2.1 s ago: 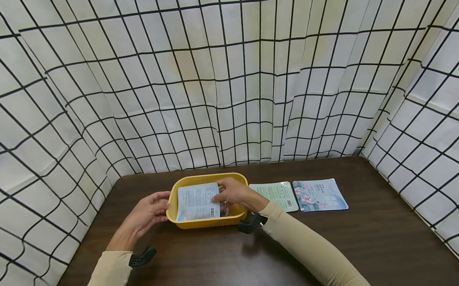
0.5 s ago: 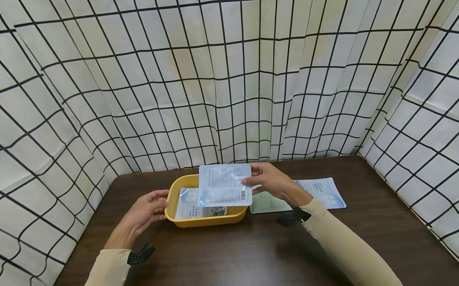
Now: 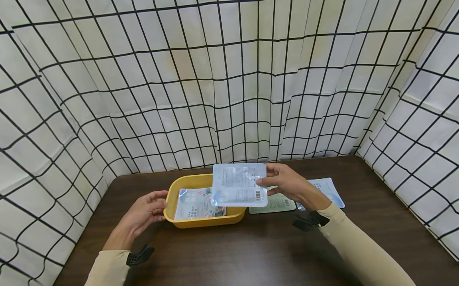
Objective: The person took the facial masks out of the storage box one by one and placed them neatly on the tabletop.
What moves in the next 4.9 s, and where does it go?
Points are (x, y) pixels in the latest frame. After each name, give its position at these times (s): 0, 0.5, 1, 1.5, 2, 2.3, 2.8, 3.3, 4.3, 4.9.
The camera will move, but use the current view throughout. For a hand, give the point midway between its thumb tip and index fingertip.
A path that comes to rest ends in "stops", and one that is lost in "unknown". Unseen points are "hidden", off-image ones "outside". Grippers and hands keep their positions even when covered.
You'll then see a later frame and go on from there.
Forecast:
pale blue mask packet with printed text and barcode: (240, 185) (248, 189) (257, 195) (268, 204) (277, 215) (279, 221) (278, 231) (279, 233) (279, 236) (276, 239)
right hand: (246, 177) (254, 180) (263, 186) (273, 194) (282, 204) (283, 209) (282, 216) (283, 215) (286, 218) (283, 204)

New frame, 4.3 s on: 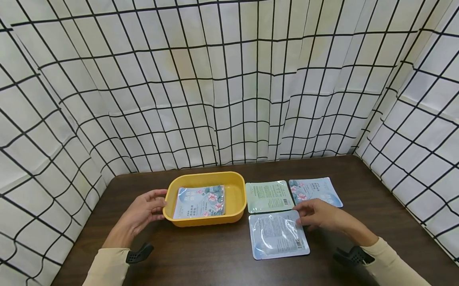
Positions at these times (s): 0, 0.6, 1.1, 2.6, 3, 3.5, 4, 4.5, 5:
right hand: (285, 217) (282, 204) (271, 188) (217, 177) (209, 179) (203, 182) (198, 186) (198, 184) (202, 186)

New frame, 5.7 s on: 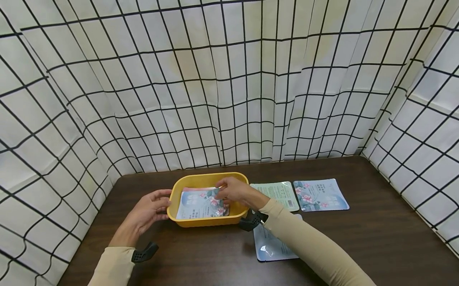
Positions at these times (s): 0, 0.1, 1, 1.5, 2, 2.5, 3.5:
blue floral mask packet: (203, 203) (202, 203) (199, 201) (202, 196) (216, 191) (230, 187) (266, 192)
right hand: (206, 191) (206, 192) (201, 196) (206, 186) (219, 180) (234, 176) (270, 180)

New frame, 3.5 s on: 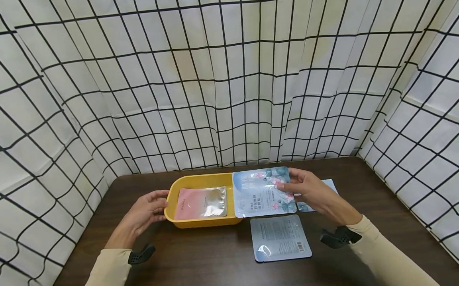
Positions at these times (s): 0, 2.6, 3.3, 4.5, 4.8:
blue floral mask packet: (264, 192) (337, 232) stops
right hand: (268, 180) (339, 216) (341, 226) (333, 199) (318, 189)

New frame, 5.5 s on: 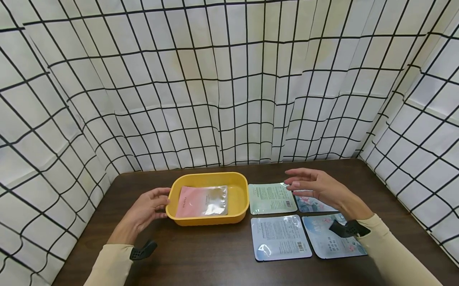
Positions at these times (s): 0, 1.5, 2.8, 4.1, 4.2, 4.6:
right hand: (281, 179) (220, 175) (204, 186) stops

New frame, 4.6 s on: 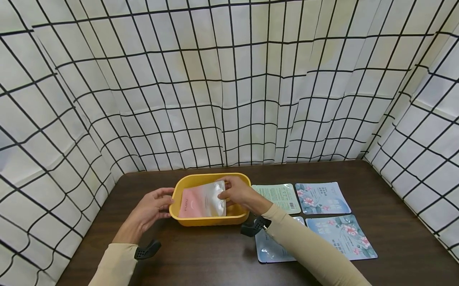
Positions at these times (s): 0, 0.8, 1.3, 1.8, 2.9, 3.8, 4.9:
pink and silver mask packet: (204, 200) (206, 196) (215, 192) (227, 196) (252, 214) (275, 237) (291, 271)
right hand: (207, 190) (214, 184) (226, 179) (238, 183) (264, 199) (284, 221) (301, 256)

